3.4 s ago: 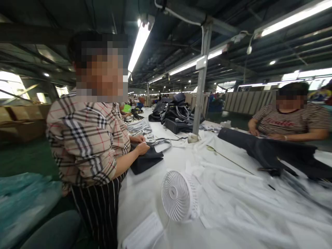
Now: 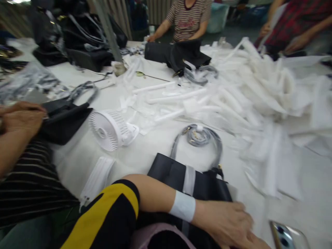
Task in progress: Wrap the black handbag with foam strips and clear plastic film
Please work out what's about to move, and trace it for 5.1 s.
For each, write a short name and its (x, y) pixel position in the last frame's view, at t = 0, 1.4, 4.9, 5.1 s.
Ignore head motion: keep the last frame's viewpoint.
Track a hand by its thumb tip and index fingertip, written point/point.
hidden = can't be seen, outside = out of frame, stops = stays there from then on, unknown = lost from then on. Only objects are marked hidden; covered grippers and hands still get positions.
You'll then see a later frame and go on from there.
black handbag: (189, 197) (186, 210) (172, 202) (175, 207)
white foam strip: (232, 192) (248, 211) hidden (235, 226)
clear plastic film strip: hidden outside (103, 176) (103, 176)
left hand: outside outside/(237, 245) (80, 177)/(95, 156) (123, 199)/(132, 182)
right hand: (208, 210)/(205, 200) outside unknown

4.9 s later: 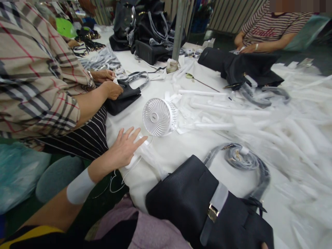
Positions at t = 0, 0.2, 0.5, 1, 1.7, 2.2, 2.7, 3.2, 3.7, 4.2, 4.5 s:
black handbag: (210, 211) (212, 218) (214, 228) (216, 230) (216, 230) (216, 230) (206, 211) (213, 208) (213, 208) (208, 201) (209, 202)
white foam strip: hidden hidden outside outside outside (243, 205) (158, 147) (177, 164) (179, 177) (169, 176) (172, 178)
left hand: (132, 147)/(148, 136) (165, 182)/(178, 173) (184, 217)/(194, 202) (182, 217)/(192, 203) (182, 217)/(191, 203) (179, 177)/(184, 174) (156, 157)/(152, 162) (171, 174)/(163, 177) (168, 190)/(166, 192) (156, 185)/(156, 190) (159, 189)/(159, 189)

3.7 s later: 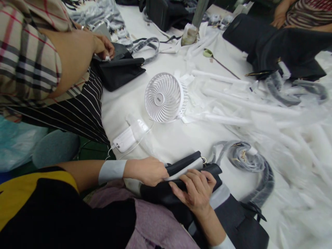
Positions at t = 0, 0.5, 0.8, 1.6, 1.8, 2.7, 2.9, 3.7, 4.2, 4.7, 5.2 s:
black handbag: (207, 204) (203, 195) (204, 197) (206, 202) (206, 204) (206, 201) (207, 201) (211, 203) (211, 207) (217, 218) (211, 224)
white foam strip: (179, 172) (168, 171) (170, 172) (176, 172) (176, 174) (176, 171) (175, 171) (168, 171) stops
left hand: (163, 180)/(161, 181) (151, 174)/(150, 178) (154, 178)/(154, 177) (157, 179)/(156, 182) (164, 182)/(163, 185) (172, 183)/(159, 182) (168, 182)/(156, 183) (165, 184)/(163, 164) (166, 181)/(168, 168) (187, 214)/(204, 194) (181, 204)/(193, 182)
right hand: (172, 178)/(180, 176) (172, 172)/(173, 167) (173, 173)/(173, 167) (176, 173)/(174, 168) (177, 174)/(175, 168) (177, 172)/(175, 166) (177, 172)/(175, 166) (174, 170)/(171, 162) (173, 170)/(172, 162) (182, 170)/(181, 158) (228, 233)/(234, 215)

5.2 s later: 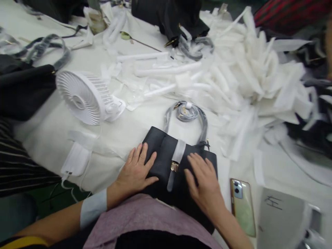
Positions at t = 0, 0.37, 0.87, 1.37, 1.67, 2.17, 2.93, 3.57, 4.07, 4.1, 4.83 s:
clear plastic film strip: (96, 145) (96, 145) (96, 145) (188, 194) (269, 238) outside (287, 243) (197, 194) (195, 190) stops
left hand: (154, 176)/(154, 153) (167, 192)/(179, 179) (167, 191)/(177, 178) (168, 193)/(179, 179) (168, 192)/(179, 179) (167, 193)/(177, 180) (170, 196)/(178, 178) (153, 172)/(159, 162) (141, 166)/(144, 162) (141, 167)/(143, 163) (135, 164)/(136, 168)
right hand: (184, 169)/(182, 156) (185, 195)/(182, 183) (232, 219)/(219, 221) unknown

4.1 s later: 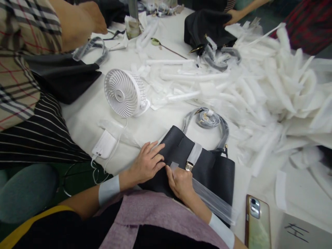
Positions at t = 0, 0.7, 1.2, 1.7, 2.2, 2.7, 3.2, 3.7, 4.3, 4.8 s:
clear plastic film strip: (210, 197) (188, 212) (181, 195) (190, 185) (191, 186) (182, 180) (144, 148) (187, 160) (194, 154) (212, 177)
left hand: (163, 163)/(164, 160) (158, 159)/(158, 163) (151, 146)/(149, 148) (134, 140)/(140, 143) (112, 128)/(117, 130) (129, 132)/(132, 130) (150, 165)/(163, 145) (174, 182)/(184, 166) (178, 184)/(185, 164) (175, 176)/(184, 163)
right hand: (167, 166)/(170, 177) (164, 167)/(163, 162) (164, 167)/(164, 163) (164, 168)/(165, 163) (165, 167)/(166, 163) (164, 167)/(165, 161) (163, 169)/(163, 160) (171, 171)/(167, 170) (174, 168)/(170, 162) (202, 162)/(199, 158)

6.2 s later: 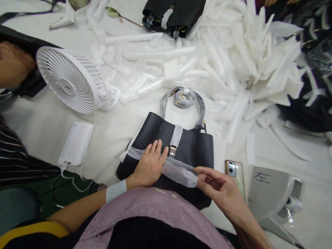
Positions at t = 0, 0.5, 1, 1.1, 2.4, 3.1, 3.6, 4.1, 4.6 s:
clear plastic film strip: (175, 170) (177, 171) (174, 168) (174, 169) (175, 169) (175, 168) (172, 165) (166, 164) (161, 164)
left hand: (162, 162)/(167, 148) (167, 167)/(167, 148) (166, 166)/(167, 148) (167, 167)/(167, 148) (172, 176)/(181, 163) (172, 177)/(181, 162) (176, 190)/(184, 171) (184, 206)/(195, 180) (187, 205)/(198, 186)
right hand: (197, 177)/(195, 169) (200, 184)/(198, 173) (197, 176)/(189, 173) (204, 174)/(198, 171) (199, 177)/(199, 186) (184, 186)/(186, 168) (186, 185)/(189, 169) (200, 191)/(197, 180) (318, 248)/outside

